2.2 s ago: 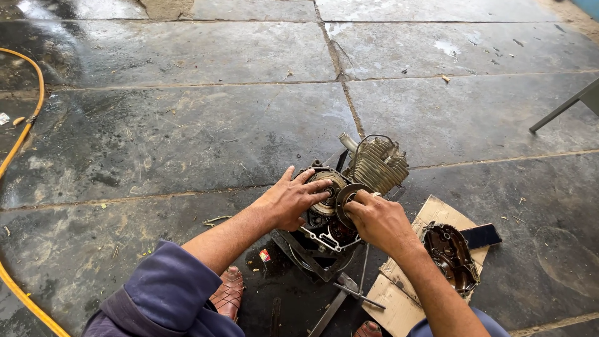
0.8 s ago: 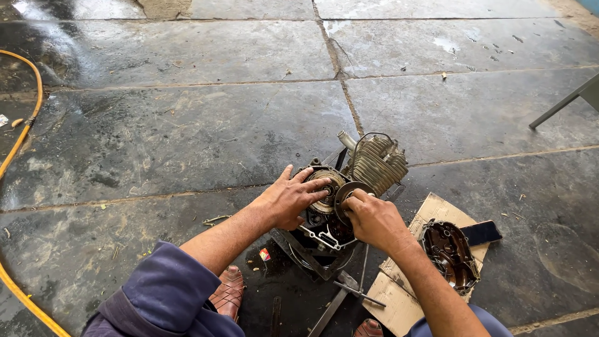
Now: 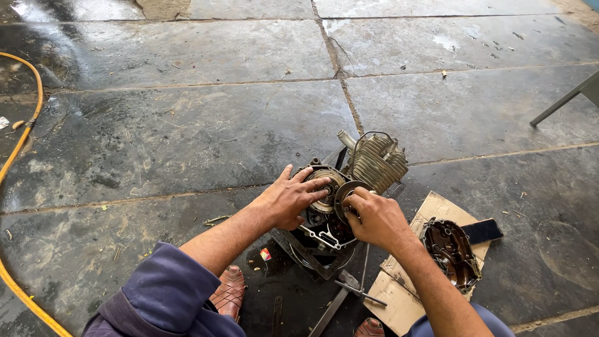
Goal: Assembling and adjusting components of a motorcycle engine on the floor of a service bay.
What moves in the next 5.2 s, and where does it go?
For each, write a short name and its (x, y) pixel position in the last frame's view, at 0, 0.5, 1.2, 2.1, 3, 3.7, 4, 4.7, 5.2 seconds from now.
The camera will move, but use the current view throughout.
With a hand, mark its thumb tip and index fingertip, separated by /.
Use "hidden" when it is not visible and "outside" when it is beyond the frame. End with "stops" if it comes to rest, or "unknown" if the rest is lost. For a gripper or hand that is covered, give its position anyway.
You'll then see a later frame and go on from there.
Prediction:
left hand: (296, 225)/(326, 192) (296, 226)/(326, 192) (297, 227)/(327, 194) (296, 227)/(327, 194) (297, 226)/(326, 193) (297, 226)/(327, 192) (297, 226)/(327, 192) (297, 226)/(327, 192) (326, 216)/(333, 196)
right hand: (348, 214)/(346, 205) (345, 211)/(354, 207) (343, 214)/(355, 208) (343, 212)/(351, 207) (342, 215)/(347, 206) (347, 214)/(347, 207) (351, 214)/(342, 206) (354, 215)/(342, 204) (357, 193)/(358, 189)

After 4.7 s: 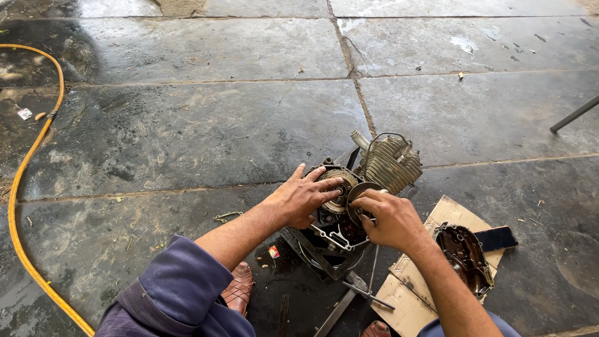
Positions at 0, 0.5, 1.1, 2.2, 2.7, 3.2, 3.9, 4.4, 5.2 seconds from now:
left hand: (307, 224)/(339, 191) (338, 215)/(345, 195) (324, 223)/(350, 201) (310, 229)/(353, 201) stops
right hand: (366, 215)/(354, 204) (370, 194)/(370, 189) (370, 195)/(371, 190) (368, 191)/(367, 186) (370, 194)/(364, 185) (368, 195)/(366, 187) stops

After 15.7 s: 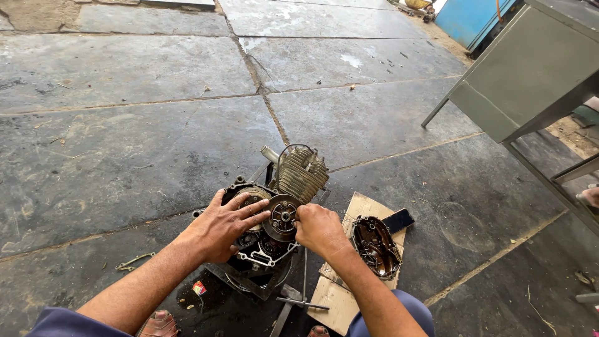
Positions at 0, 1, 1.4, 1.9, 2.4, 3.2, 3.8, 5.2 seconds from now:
round metal clutch plate: (284, 217) (284, 216) (285, 216) (284, 216) (285, 216) (283, 215) (275, 227) (271, 224)
left hand: (229, 252)/(269, 210) (230, 253)/(269, 210) (231, 254)/(270, 211) (231, 254)/(269, 211) (232, 252)/(271, 210) (233, 256)/(269, 211) (208, 257)/(221, 199) outside
right hand: (297, 226)/(302, 223) (277, 228)/(282, 220) (275, 226)/(280, 221) (272, 226)/(282, 220) (275, 227)/(280, 221) (272, 229)/(278, 221) (269, 242)/(271, 230) (260, 235)/(271, 228)

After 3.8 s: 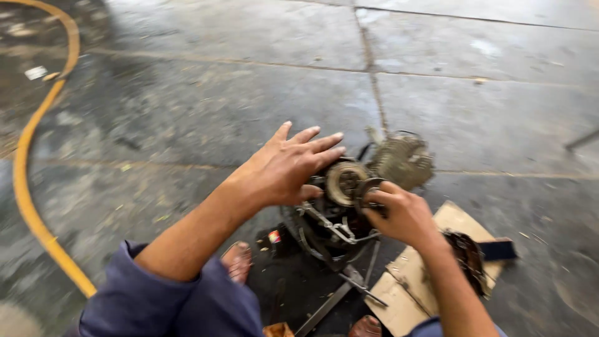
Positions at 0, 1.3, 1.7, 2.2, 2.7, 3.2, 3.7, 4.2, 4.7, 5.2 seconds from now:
round metal clutch plate: (373, 197) (370, 192) (371, 183) (374, 188) (375, 192) (378, 193) (384, 192) (391, 191) stops
orange rag: (278, 330) (278, 330) (278, 330) outside (375, 328) outside (410, 156) (349, 209) (395, 239) (360, 198)
left hand: (313, 200)/(341, 151) (266, 300)/(257, 264) (262, 318)/(268, 297) (277, 330)/(280, 324) (351, 321)/(352, 319) (391, 290)/(396, 288) (394, 193)/(392, 174) (272, 137)/(293, 164) (370, 195)/(363, 212) (308, 160)/(323, 157)
right hand: (363, 208)/(368, 199) (357, 199)/(369, 197) (361, 193)/(366, 190) (366, 196)/(374, 196) (365, 198)/(372, 191) (368, 195)/(378, 188) (451, 187)/(367, 191) (420, 228)/(343, 210) (403, 232)/(338, 211) (454, 238)/(379, 183)

